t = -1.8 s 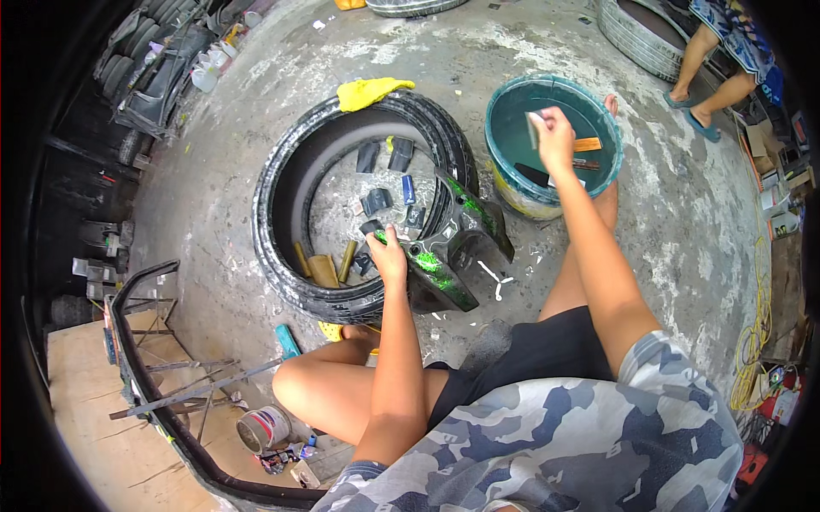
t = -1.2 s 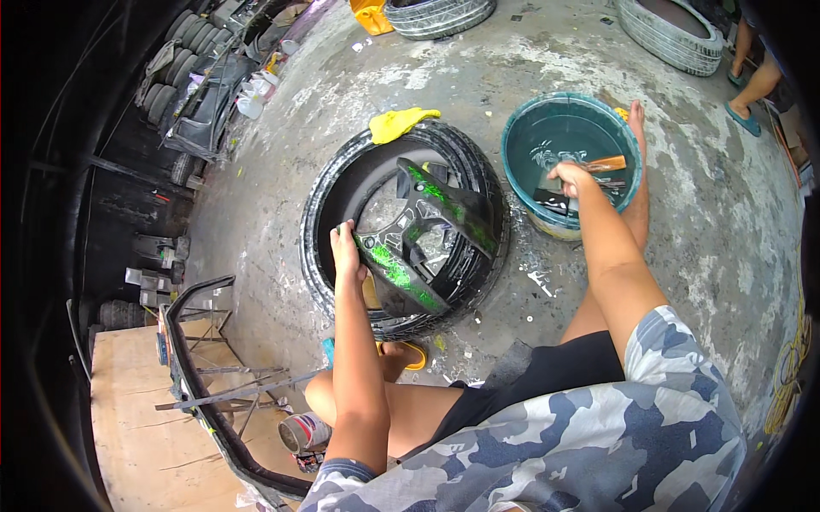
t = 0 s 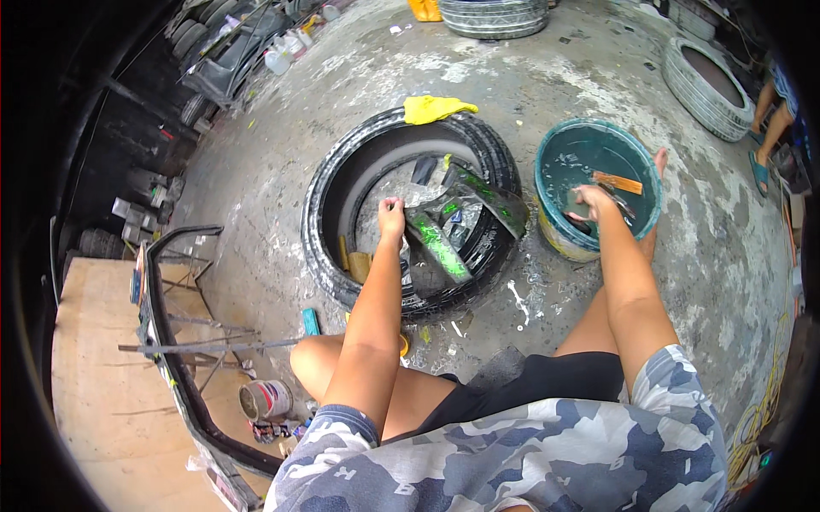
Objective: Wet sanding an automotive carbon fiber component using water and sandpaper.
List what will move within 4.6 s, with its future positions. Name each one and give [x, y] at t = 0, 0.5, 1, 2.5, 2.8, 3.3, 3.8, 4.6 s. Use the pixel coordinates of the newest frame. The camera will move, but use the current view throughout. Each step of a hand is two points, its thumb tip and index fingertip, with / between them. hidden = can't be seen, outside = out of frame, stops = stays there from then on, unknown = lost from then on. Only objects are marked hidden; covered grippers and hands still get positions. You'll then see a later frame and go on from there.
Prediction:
black carbon fiber fender with green flakes: [455, 215] [451, 225] [457, 213] [430, 186] [394, 150] [403, 157] [417, 201] [452, 250]
gray-green sandpaper piece: [577, 205] [470, 177] [524, 180] [586, 209] [565, 178] [455, 129] [590, 192] [584, 209]
left hand: [401, 199]/[397, 200] [394, 191]/[400, 203] [421, 198]/[409, 204] [435, 187]/[412, 161] [408, 160]/[397, 145] [413, 151]/[404, 140] [393, 193]/[402, 177] [452, 258]/[460, 243]
right hand: [576, 198]/[571, 191] [468, 166]/[464, 164] [515, 166]/[511, 169] [580, 201]/[575, 192] [564, 171]/[552, 164] [456, 116]/[449, 111] [595, 188]/[592, 179] [595, 205]/[597, 202]

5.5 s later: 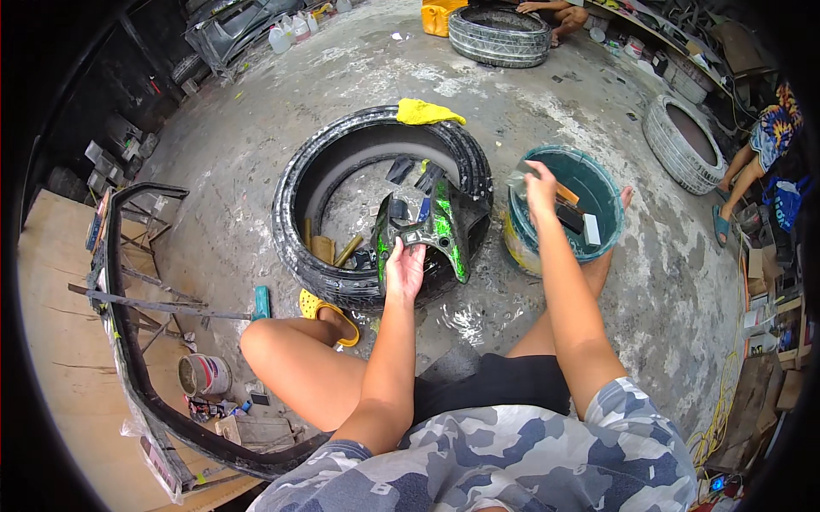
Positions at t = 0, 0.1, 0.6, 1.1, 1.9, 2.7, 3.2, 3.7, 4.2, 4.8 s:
black carbon fiber fender with green flakes: [428, 230] [436, 226] [426, 239] [425, 241] [432, 238] [404, 234] [416, 226] [410, 248] [290, 209] [300, 174]
gray-green sandpaper piece: [521, 177] [539, 187] [492, 217] [463, 241] [491, 221] [475, 231] [470, 214] [563, 206] [565, 238] [573, 221]
black sanding block with dark sandpaper: [570, 219] [570, 219] [570, 219] [570, 219] [570, 219] [570, 219] [570, 219] [570, 219] [576, 238] [583, 224]
left hand: [395, 237]/[407, 230] [397, 235]/[410, 229] [385, 255]/[400, 249] [399, 260]/[405, 283] [410, 225]/[402, 217] [400, 258]/[361, 243] [407, 235]/[380, 226] [399, 230]/[380, 232] [257, 205]/[253, 196] [269, 174]/[262, 171]
right hand: [523, 177]/[520, 164] [541, 182]/[543, 169] [498, 221]/[503, 217] [460, 255]/[463, 235] [488, 253]/[486, 235] [491, 268]/[491, 245] [482, 246]/[476, 230] [569, 212]/[566, 204] [567, 249]/[566, 243] [579, 228]/[580, 223]

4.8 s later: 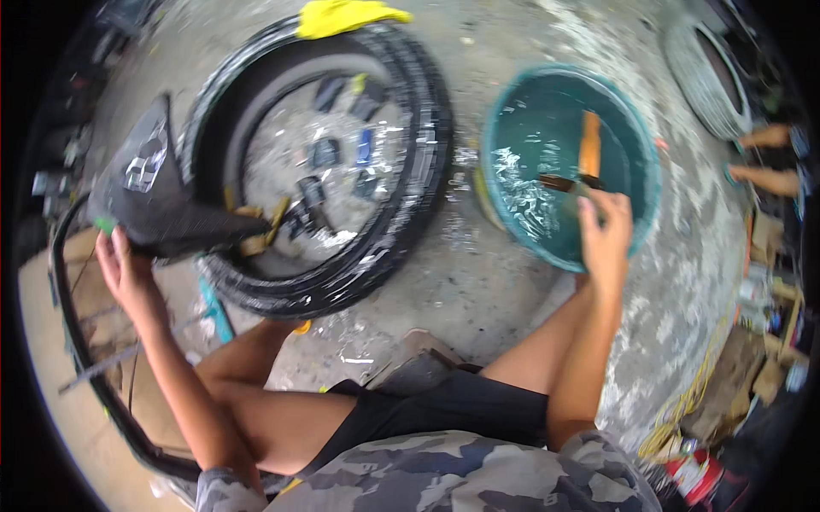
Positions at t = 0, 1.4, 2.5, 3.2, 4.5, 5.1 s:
black carbon fiber fender with green flakes: [154, 198] [116, 301] [124, 288] [174, 285] [286, 287] [317, 267]
gray-green sandpaper piece: [580, 201] hidden [413, 177] stops
black sanding block with dark sandpaper: [594, 205] [405, 173] [344, 155] [430, 218] [534, 168] [548, 151]
left hand: [113, 237]/[113, 223] [108, 315]/[110, 301] [107, 300]/[110, 287] [140, 281]/[142, 261] [251, 272]/[243, 245] [338, 245]/[311, 220]
right hand: [585, 202]/[587, 191] [394, 168]/[398, 151] [351, 156]/[346, 137] [459, 217]/[434, 204] [529, 168]/[536, 157] [545, 154]/[555, 143]

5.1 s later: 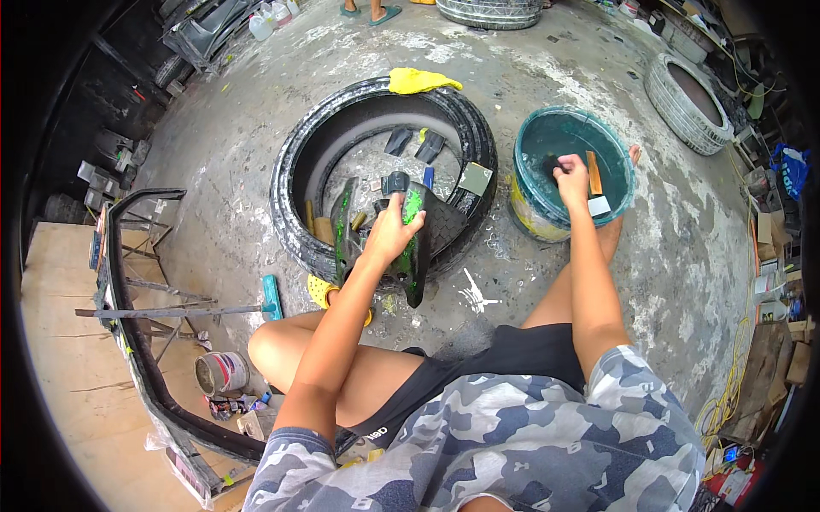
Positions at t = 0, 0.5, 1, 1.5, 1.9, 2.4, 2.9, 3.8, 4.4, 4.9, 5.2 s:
black carbon fiber fender with green flakes: [404, 233] [407, 242] [393, 253] [386, 253] [383, 256] [389, 249] [399, 246] [397, 263] [390, 272] stops
black sanding block with dark sandpaper: [555, 166] [497, 220] [444, 221] [436, 210] [432, 210] [425, 212] [467, 220] [446, 222] [438, 221] [438, 209] [438, 204]
left hand: [423, 213]/[403, 202] [415, 209]/[399, 185] [428, 216]/[424, 197] [425, 213]/[424, 194] [424, 211]/[422, 194] [412, 216]/[413, 197] [420, 208]/[403, 202] [408, 212]/[400, 229] [411, 210]/[406, 230] stops
right hand: [554, 169]/[559, 162] [509, 214]/[515, 199] [459, 219]/[459, 201] [440, 206]/[447, 187] [435, 209]/[442, 188] [407, 220]/[438, 193] [469, 208]/[475, 204] [439, 219]/[449, 211] [434, 215]/[441, 205] [436, 216]/[442, 206] [434, 206]/[440, 199]

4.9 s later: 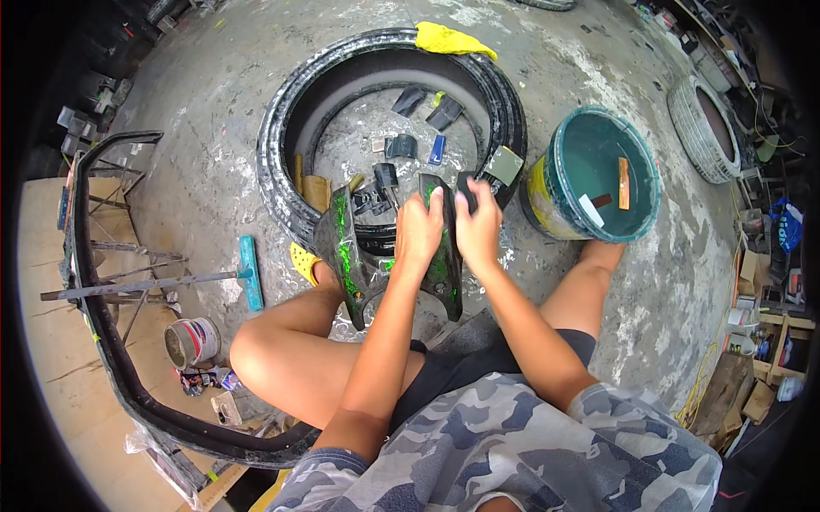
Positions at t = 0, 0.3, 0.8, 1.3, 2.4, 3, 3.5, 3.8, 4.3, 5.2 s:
black carbon fiber fender with green flakes: [404, 256] [406, 253] [400, 254] [401, 254] [406, 257] [404, 255] [404, 258] [401, 258] [407, 254] [443, 232]
black sanding block with dark sandpaper: [466, 192] [468, 186] [468, 236] [463, 191] [468, 187] [468, 182] [474, 217] [471, 217] [469, 179] [603, 183]
right hand: [463, 199]/[471, 189] [462, 188]/[470, 180] [464, 219]/[471, 212] [460, 190]/[467, 181] [465, 193]/[471, 181] [467, 193]/[472, 180] [465, 206]/[470, 193] [465, 205]/[470, 193] [466, 186]/[472, 175] [604, 161]/[608, 159]

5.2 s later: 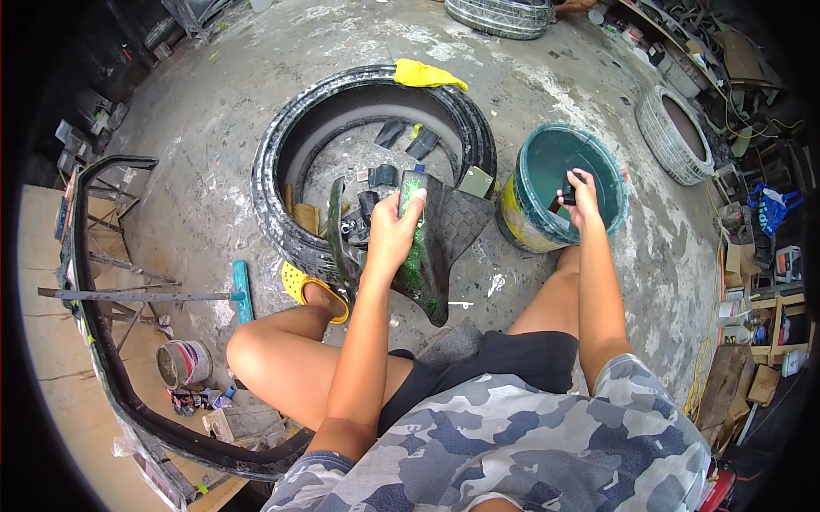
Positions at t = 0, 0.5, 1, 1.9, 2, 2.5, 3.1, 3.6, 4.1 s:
black carbon fiber fender with green flakes: [420, 241] [426, 238] [418, 240] [416, 224] [412, 225] [406, 230] [409, 231] stops
gray-green sandpaper piece: [475, 182] [475, 182] [474, 181] [539, 190] [551, 180] [465, 205] [475, 200] [475, 215] [474, 224]
left hand: [419, 193]/[417, 211] [417, 196]/[421, 207] [404, 198]/[407, 211] [442, 179]/[423, 189] [441, 177]/[421, 188] [440, 179]/[420, 191] [448, 181]/[426, 190] stops
right hand: [567, 172]/[572, 170] [549, 186]/[558, 176] [475, 181]/[488, 163] [541, 191]/[542, 184] [546, 188]/[544, 177] [448, 212]/[454, 196] [453, 213]/[462, 193] [461, 222]/[465, 204] [463, 231]/[468, 213]

